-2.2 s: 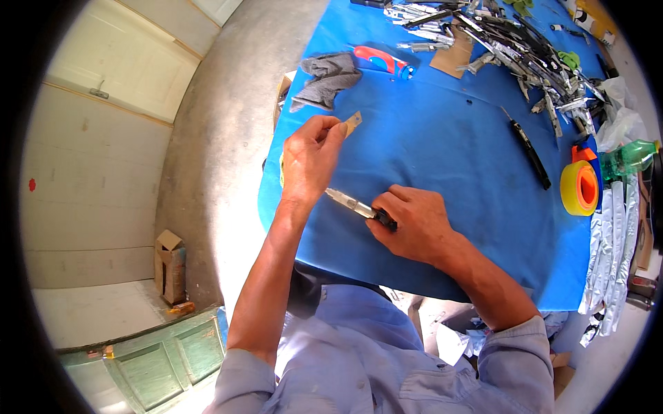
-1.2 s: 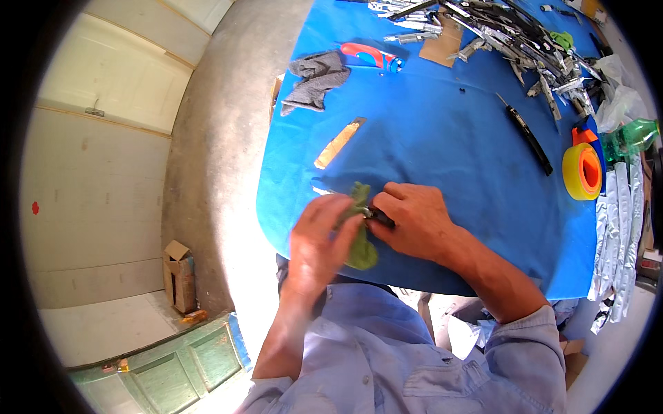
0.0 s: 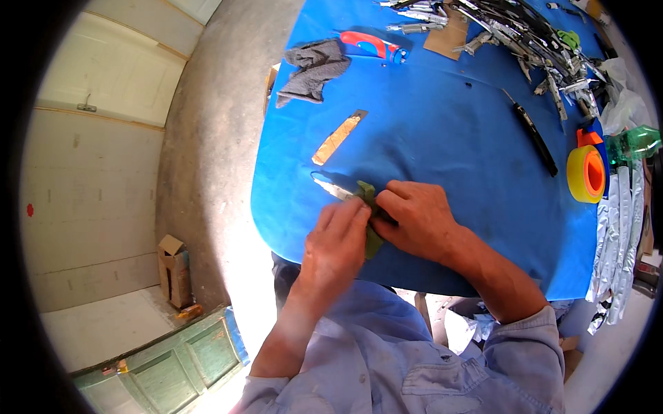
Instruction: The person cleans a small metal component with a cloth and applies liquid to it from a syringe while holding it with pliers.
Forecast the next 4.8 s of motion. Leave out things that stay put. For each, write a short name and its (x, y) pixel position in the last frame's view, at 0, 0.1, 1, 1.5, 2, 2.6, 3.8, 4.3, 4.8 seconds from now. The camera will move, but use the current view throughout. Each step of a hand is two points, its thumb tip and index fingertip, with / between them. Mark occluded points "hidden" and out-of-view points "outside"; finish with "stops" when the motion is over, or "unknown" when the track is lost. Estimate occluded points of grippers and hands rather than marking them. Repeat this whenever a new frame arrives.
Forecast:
green cloth: (369, 219) (356, 216) (362, 212) (364, 216) (337, 211) (350, 217) hidden hidden (353, 183)
slim silver-white metal component: (354, 201) (360, 204) (367, 207) (345, 192) (358, 200) (357, 199) (358, 165) (357, 164) (374, 192)
left hand: (356, 223)/(364, 205) (345, 216)/(354, 199) (351, 208)/(357, 195) (351, 214)/(357, 201) (320, 194)/(324, 184) (335, 207)/(341, 191) (372, 200)/(366, 179) (381, 206)/(371, 179) (364, 203)/(360, 183)
right hand: (375, 218)/(386, 211) (374, 218)/(385, 212) (375, 216)/(384, 209) (374, 215)/(382, 207) (373, 216)/(380, 209) (373, 216)/(367, 200) (397, 194)/(392, 177) (400, 197)/(400, 179) (383, 206)/(377, 188)

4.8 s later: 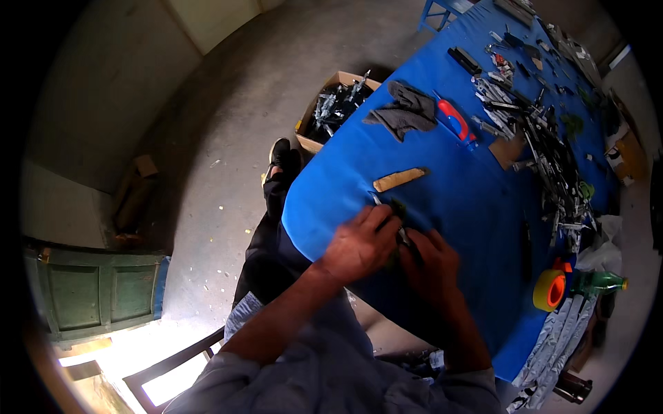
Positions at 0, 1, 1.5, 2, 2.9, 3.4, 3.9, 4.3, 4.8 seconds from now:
green cloth: (396, 219) (395, 226) (395, 228) (395, 226) (396, 225) (396, 225) (394, 226) (379, 243) (382, 239)
left hand: (388, 238)/(398, 222) (388, 236)/(397, 221) (387, 235)/(397, 219) (388, 235)/(397, 218) (388, 234)/(397, 219) (388, 234)/(397, 219) (388, 235)/(396, 220) (367, 234)/(381, 223) (375, 222)/(388, 214)
right hand: (403, 247)/(407, 232) (403, 246)/(407, 231) (403, 245)/(406, 231) (403, 247)/(406, 231) (404, 246)/(407, 231) (404, 246)/(407, 231) (403, 246)/(407, 231) (395, 248)/(401, 240) (396, 250)/(400, 247)

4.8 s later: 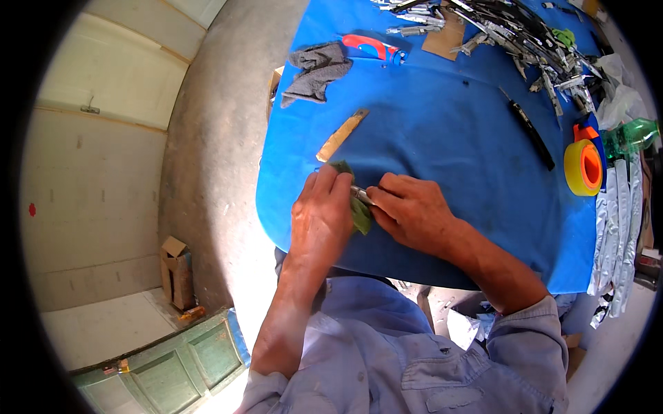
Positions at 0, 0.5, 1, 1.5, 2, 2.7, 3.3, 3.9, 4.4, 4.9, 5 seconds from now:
green cloth: (356, 205) (352, 218) (346, 220) (350, 224) (349, 223) (350, 228) (348, 224) (346, 223) (344, 221) (334, 217) (337, 216)
left hand: (341, 192)/(348, 178) (339, 222)/(344, 206) (325, 209)/(324, 202) (339, 198)/(338, 189) (338, 185)/(334, 187) (337, 193)/(336, 194) (334, 191)/(332, 193) (334, 190)/(331, 193) (323, 186)/(322, 188) (299, 191)/(299, 192) (302, 201)/(300, 199)

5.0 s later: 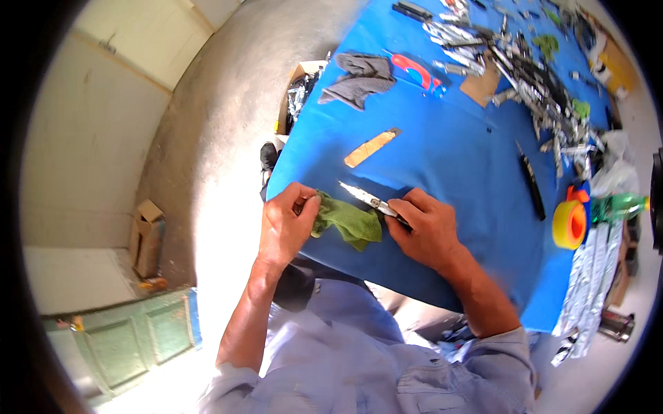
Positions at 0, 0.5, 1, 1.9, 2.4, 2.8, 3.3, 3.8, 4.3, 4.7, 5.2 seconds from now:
green cloth: (347, 220) (363, 218) (350, 242) (341, 282) (311, 287) (294, 298) (274, 287) (286, 305) (276, 296) (286, 307) (281, 311)
slim silver-white metal component: (375, 203) (388, 186) (396, 228) (368, 230) (311, 267) (293, 276) (281, 275) (272, 278) stops
left hand: (317, 198)/(314, 196) (349, 218)/(346, 201) (326, 234)/(332, 221) (331, 278)/(332, 253) (305, 287)/(304, 266) (289, 295)/(297, 282) (269, 276)/(281, 265) (281, 297)/(285, 283) (272, 287)/(283, 278) (282, 309)/(290, 281) (270, 303)/(286, 296)
right hand: (392, 218)/(394, 210) (403, 201)/(404, 192) (406, 256)/(386, 250) (357, 269)/(355, 260) (311, 248)/(308, 261) (295, 247)/(294, 272) (284, 233)/(286, 258) (267, 249)/(274, 269) (264, 252)/(272, 271) (263, 248)/(279, 271) (261, 255)/(277, 278)

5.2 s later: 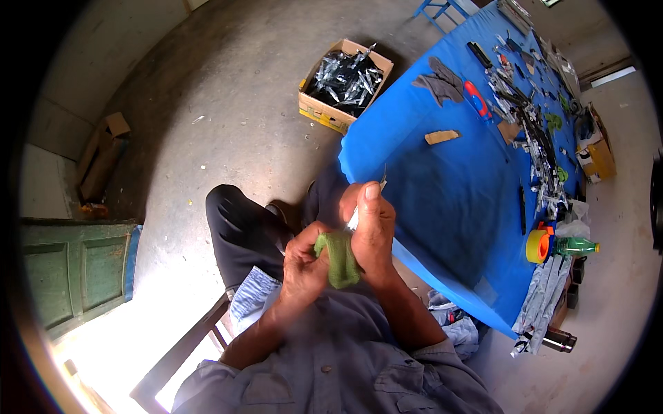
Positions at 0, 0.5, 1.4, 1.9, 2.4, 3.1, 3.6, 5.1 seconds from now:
green cloth: (339, 258) (344, 261) (311, 239) (329, 253) (346, 249) (385, 237) (398, 212) (423, 128)
slim silver-white metal component: (354, 218) (362, 219) (370, 223) (376, 219) (373, 210) (401, 222) (412, 212) (461, 173)
left hand: (338, 244)/(340, 242) (343, 256)/(345, 239) (305, 233)/(322, 228) (325, 251)/(338, 231) (348, 246)/(346, 216) (379, 226)/(392, 216) (395, 207)/(391, 190) (436, 130)/(439, 124)
right hand: (369, 184)/(349, 217) (380, 178)/(356, 217) (407, 179)/(367, 211) (409, 182)/(371, 207) (386, 206)/(376, 202) (408, 245)/(404, 224) (418, 226)/(417, 211) (461, 180)/(459, 169)

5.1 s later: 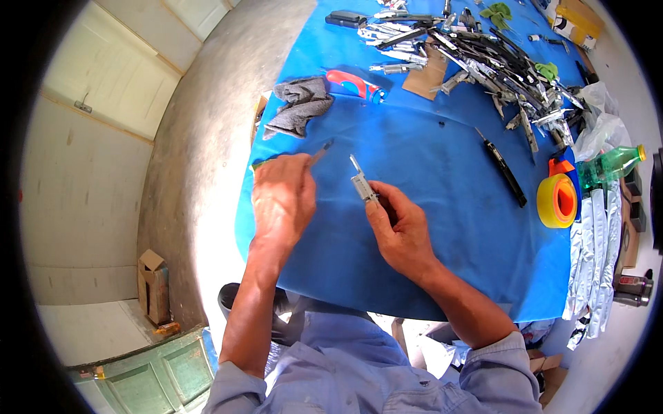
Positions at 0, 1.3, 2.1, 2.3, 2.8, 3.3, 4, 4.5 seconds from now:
tape-wrapped flat blade: (312, 160) (314, 237) (311, 220) stops
slim silver-white metal component: (368, 194) (351, 229) (340, 240) (341, 242) (340, 242) (336, 238) (328, 233) (338, 234)
left hand: (306, 171)/(305, 161) (313, 235)/(312, 233) (312, 233)/(315, 231) (316, 236)/(318, 241) (320, 239)/(321, 243) (294, 233)/(301, 234) (274, 243)/(284, 234) (301, 255)/(304, 246)
right hand: (367, 206)/(365, 190) (353, 238)/(355, 222) (344, 255)/(342, 230) (349, 249)/(346, 233) (349, 251)/(346, 234) (347, 243)/(348, 215) (359, 234)/(353, 214) (367, 217)/(355, 214)

